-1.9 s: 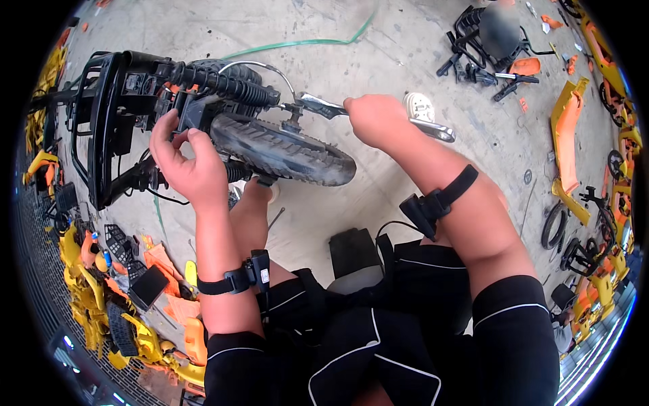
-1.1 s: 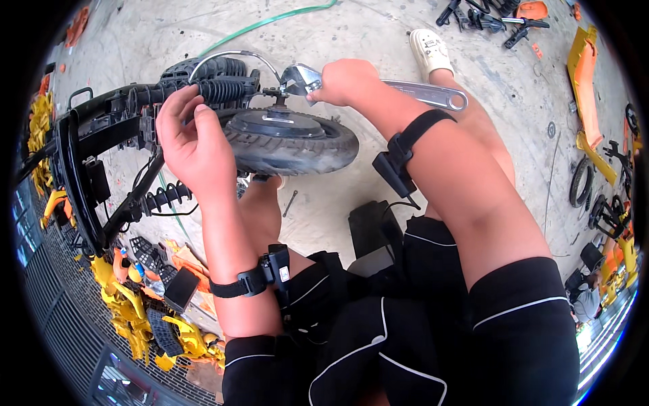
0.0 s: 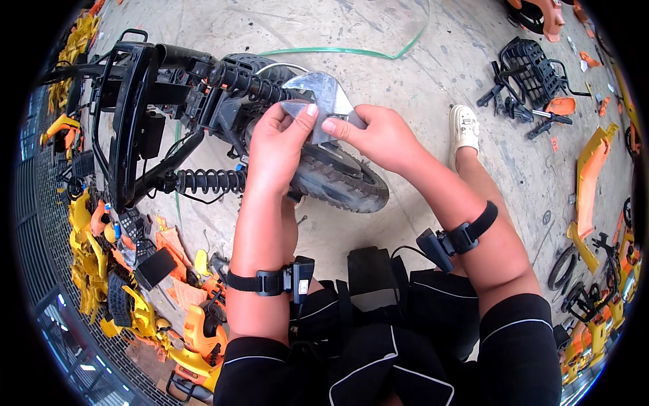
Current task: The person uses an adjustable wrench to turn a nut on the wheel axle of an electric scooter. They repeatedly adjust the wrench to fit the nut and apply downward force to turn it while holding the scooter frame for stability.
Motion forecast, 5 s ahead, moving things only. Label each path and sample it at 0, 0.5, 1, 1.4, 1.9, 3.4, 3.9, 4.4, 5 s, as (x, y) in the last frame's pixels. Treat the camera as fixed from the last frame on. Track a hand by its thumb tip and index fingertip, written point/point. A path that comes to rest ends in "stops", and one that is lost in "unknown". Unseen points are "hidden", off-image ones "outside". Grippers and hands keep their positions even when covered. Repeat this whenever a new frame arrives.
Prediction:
large silver adjustable wrench: (345, 114) (353, 113) (364, 107) (367, 101) (362, 101) (391, 112) (420, 141) (412, 156) (414, 151)
left hand: (312, 105)/(313, 105) (323, 107)/(317, 99) (321, 107)/(318, 91) (317, 97)/(324, 86) (311, 97)/(318, 87) (262, 89)/(263, 83) (279, 94)/(276, 83) (283, 100)/(280, 89) (287, 95)/(284, 84)
right hand: (330, 127)/(358, 137) (340, 124)/(369, 133) (349, 120)/(370, 133) (350, 113)/(370, 128) (348, 111)/(365, 129) (400, 122)/(402, 115) (380, 134)/(377, 132) (379, 141)/(369, 131) (382, 140)/(371, 134)

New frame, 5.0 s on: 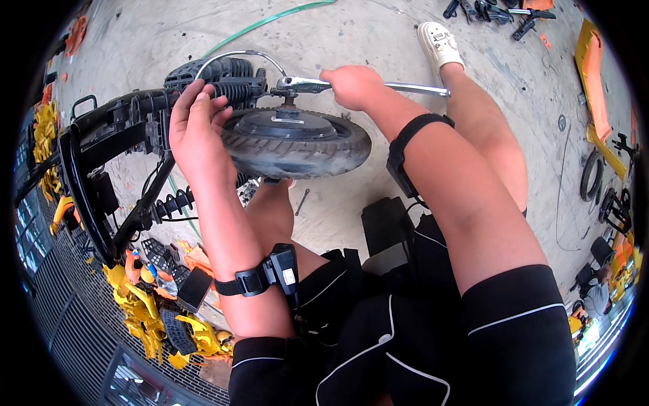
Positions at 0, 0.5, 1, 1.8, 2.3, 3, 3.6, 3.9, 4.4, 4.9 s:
large silver adjustable wrench: (385, 86) (382, 95) (359, 63) (262, 106) (252, 120) (263, 129) (265, 127) (267, 126) stops
left hand: (202, 94)/(200, 84) (208, 101)/(206, 90) (205, 102)/(205, 90) (190, 94)/(210, 73) (185, 104)/(208, 83) (204, 95)/(226, 79) (209, 91)/(227, 75) (212, 89)/(227, 73) (215, 89)/(229, 76) (218, 85)/(231, 73)
right hand: (345, 88)/(331, 86) (335, 93)/(325, 91) (366, 69)/(359, 64) (250, 123)/(251, 105) (246, 135)/(245, 113) (245, 99)/(257, 112) (238, 93)/(260, 107) (239, 91)/(257, 103) (236, 89)/(260, 101) (235, 85)/(258, 100)

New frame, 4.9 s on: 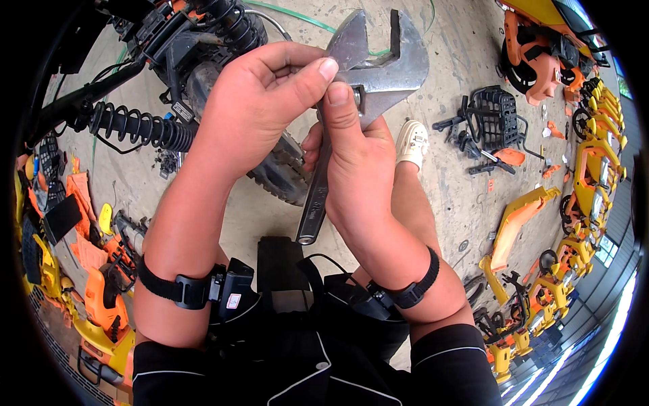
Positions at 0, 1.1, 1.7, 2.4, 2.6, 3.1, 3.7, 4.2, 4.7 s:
large silver adjustable wrench: (326, 137) (362, 122) (349, 129) (350, 129) (351, 129) (350, 129) (350, 130) (361, 102) (374, 162)
left hand: (331, 67)/(330, 63) (338, 67)/(334, 69) (331, 65)/(334, 71) (331, 68)/(337, 69) (332, 66)/(336, 67) (333, 68)/(336, 68) (330, 68)/(332, 68) (234, 32)/(228, 18) (270, 28)/(264, 9)
right hand: (339, 83)/(321, 105) (342, 90)/(325, 112) (313, 111)/(323, 113) (313, 118)/(324, 111) (313, 116)/(326, 111) (313, 117)/(325, 112) (312, 117)/(324, 112) (353, 112)/(363, 107) (343, 134)/(339, 129)

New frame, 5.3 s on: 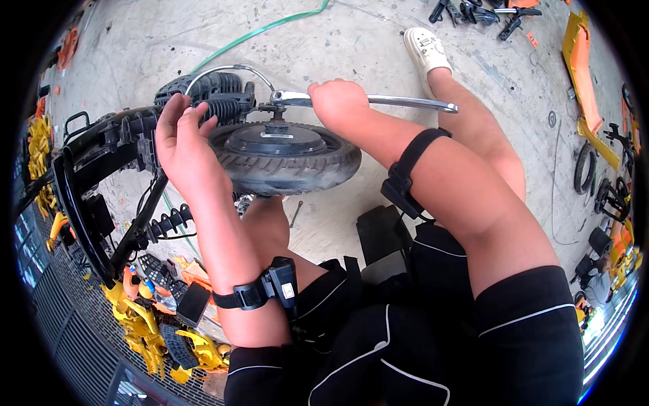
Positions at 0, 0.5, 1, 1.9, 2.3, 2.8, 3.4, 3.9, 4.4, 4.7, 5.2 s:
large silver adjustable wrench: (370, 99) (361, 104) (347, 92) (273, 88) (264, 129) (261, 131) (262, 134) (261, 134) (264, 134) (266, 128) (334, 84)
left hand: (189, 110)/(180, 98) (191, 110)/(185, 96) (188, 108)/(183, 94) (205, 99)/(219, 84) (209, 112)/(226, 98) (214, 109)/(226, 98) (219, 111)/(229, 100) (216, 109)/(227, 100) (219, 108)/(229, 99) (216, 105)/(231, 95) (167, 121)/(182, 108)
right hand: (328, 107)/(323, 101) (316, 107)/(314, 108) (304, 118)/(299, 111) (268, 96)/(273, 94) (257, 114)/(265, 127) (254, 113)/(271, 130) (252, 112)/(268, 128) (249, 111)/(268, 128) (253, 109)/(270, 126) (253, 106)/(272, 123) (338, 89)/(343, 83)

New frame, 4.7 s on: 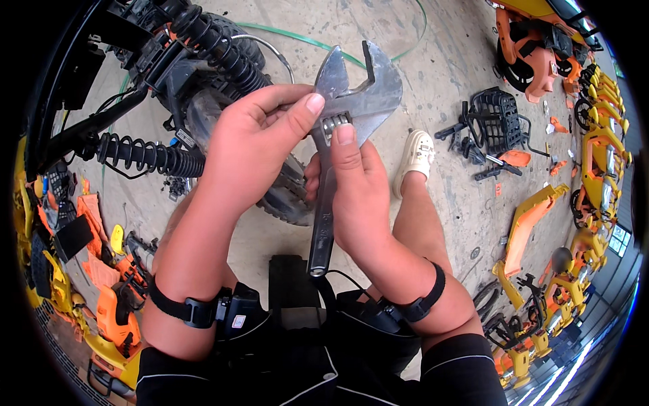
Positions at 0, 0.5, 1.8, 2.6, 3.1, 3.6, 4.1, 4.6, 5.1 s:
large silver adjustable wrench: (326, 150) (353, 141) (364, 162) (369, 169) (322, 139) (325, 145) (335, 159) (329, 160) (318, 165)
left hand: (314, 96)/(314, 95) (245, 54)/(251, 55) (255, 70)/(257, 57) (258, 73)/(261, 61) (250, 75)/(255, 65) (207, 68)/(214, 54) unknown
right hand: (339, 127)/(323, 146) (354, 147)/(360, 145) (326, 145)/(321, 145) (332, 149)/(326, 144) (332, 156)/(324, 143) (327, 159)/(334, 169) (346, 175)/(350, 181) (342, 175)/(345, 181) (330, 179)/(335, 184)

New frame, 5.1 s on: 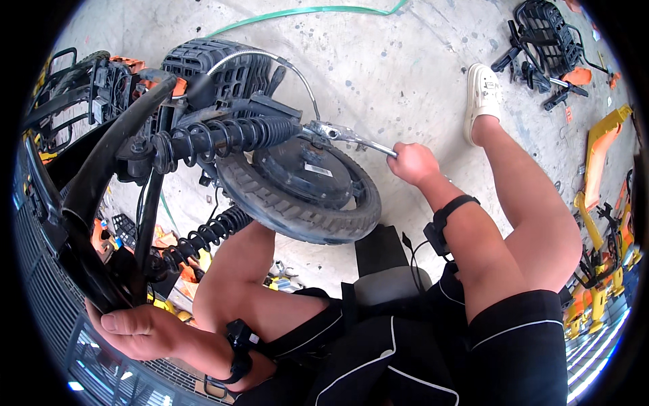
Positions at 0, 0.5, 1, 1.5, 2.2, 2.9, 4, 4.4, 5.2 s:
large silver adjustable wrench: (375, 145) (373, 145) (376, 146) (372, 143) (372, 140) (382, 139) (459, 304) (404, 327) (391, 334)
left hand: (101, 320)/(89, 294) (123, 275)/(94, 282) (125, 274)/(96, 288) (124, 265)/(92, 281) (122, 250)/(92, 263) (105, 247)/(79, 257) (101, 257)/(75, 261) (128, 350)/(97, 327) (340, 337)/(370, 306)
right hand: (393, 158)/(399, 160) (389, 156)/(396, 157) (388, 154)/(395, 156) (384, 153)/(391, 153) (382, 151)/(387, 150) (394, 153)/(396, 149) (400, 332)/(400, 312) (384, 352)/(376, 334) (379, 340)/(370, 330)

